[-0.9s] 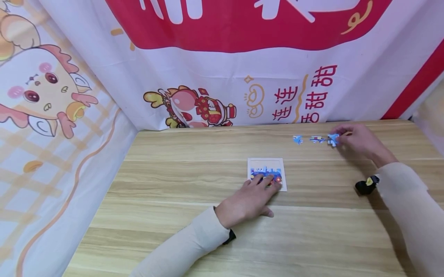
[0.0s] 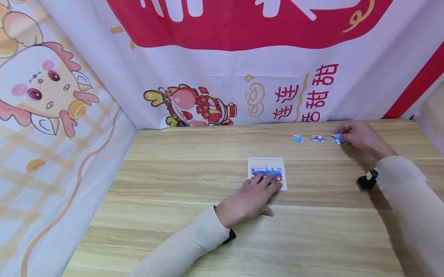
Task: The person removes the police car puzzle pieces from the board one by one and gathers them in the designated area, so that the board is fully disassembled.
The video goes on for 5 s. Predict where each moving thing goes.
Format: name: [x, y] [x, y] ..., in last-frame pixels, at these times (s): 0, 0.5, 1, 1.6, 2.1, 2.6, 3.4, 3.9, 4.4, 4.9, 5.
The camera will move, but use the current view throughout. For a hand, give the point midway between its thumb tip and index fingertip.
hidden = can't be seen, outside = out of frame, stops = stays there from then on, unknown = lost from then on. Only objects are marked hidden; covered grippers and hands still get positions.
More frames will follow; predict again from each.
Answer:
right hand: [333, 136] [334, 136] [334, 137] [334, 137] [334, 137] [325, 135] [271, 151] [255, 161] [251, 164] stops

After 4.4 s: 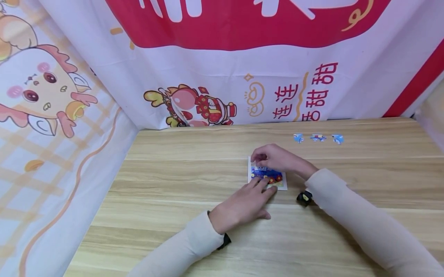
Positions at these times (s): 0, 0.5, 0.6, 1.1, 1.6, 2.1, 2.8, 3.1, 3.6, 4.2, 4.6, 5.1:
dark blue car hood puzzle piece: [257, 171] [257, 172] [256, 172] [256, 172] [256, 172] [255, 171] [255, 171] [256, 170] [256, 171] [271, 157] [294, 151] [301, 150]
right hand: [251, 164] [250, 165] [250, 166] [252, 166] [252, 167] [252, 168] [253, 168] [252, 168] [252, 167] [267, 153] [288, 145] [296, 146]

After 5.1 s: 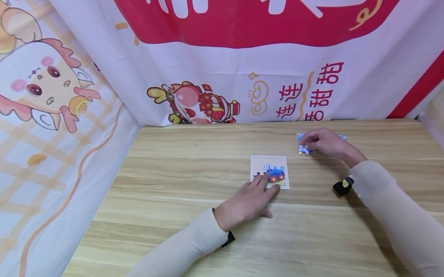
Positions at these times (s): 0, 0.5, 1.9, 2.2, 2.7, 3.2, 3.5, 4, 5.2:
right hand: [299, 146] [300, 145] [298, 147] [288, 149] [269, 159] [266, 164] stops

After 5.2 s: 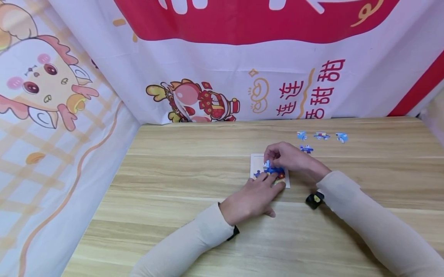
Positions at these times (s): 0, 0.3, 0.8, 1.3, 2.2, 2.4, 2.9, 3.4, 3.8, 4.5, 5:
blue and white car door puzzle piece: [269, 168] [269, 167] [279, 161] [309, 149] [324, 149] stops
right hand: [265, 162] [266, 162] [277, 152] [303, 142] [320, 143] [320, 142] [320, 143] [320, 143] [320, 144] [310, 143] [287, 153]

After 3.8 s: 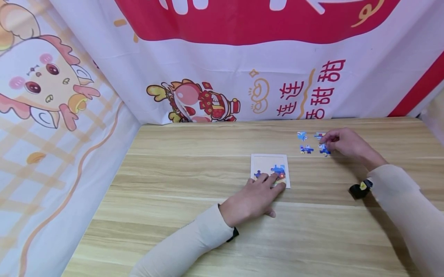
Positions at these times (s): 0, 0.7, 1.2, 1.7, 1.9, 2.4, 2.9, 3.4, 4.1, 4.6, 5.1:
blue car rear puzzle piece: [279, 169] [279, 169] [279, 169] [279, 169] [279, 169] [279, 170] [279, 170] [278, 169] [278, 169] [280, 167] [300, 161]
right hand: [320, 144] [311, 143] [287, 153] [277, 161] [276, 161] [274, 162] [273, 164] [274, 164] [274, 164] [276, 162] [296, 155]

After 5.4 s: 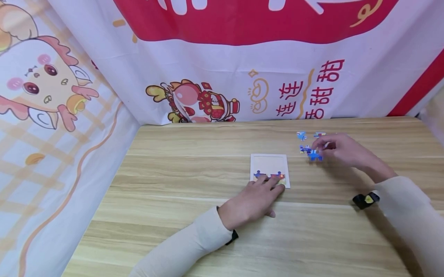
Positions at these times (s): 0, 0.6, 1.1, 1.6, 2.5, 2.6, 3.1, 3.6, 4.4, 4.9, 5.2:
blue car rear puzzle piece: [315, 155] [344, 151] stops
right hand: [311, 151] [341, 146] [341, 145] [341, 145] [340, 145] [338, 144] [305, 144] [269, 159] [254, 169] stops

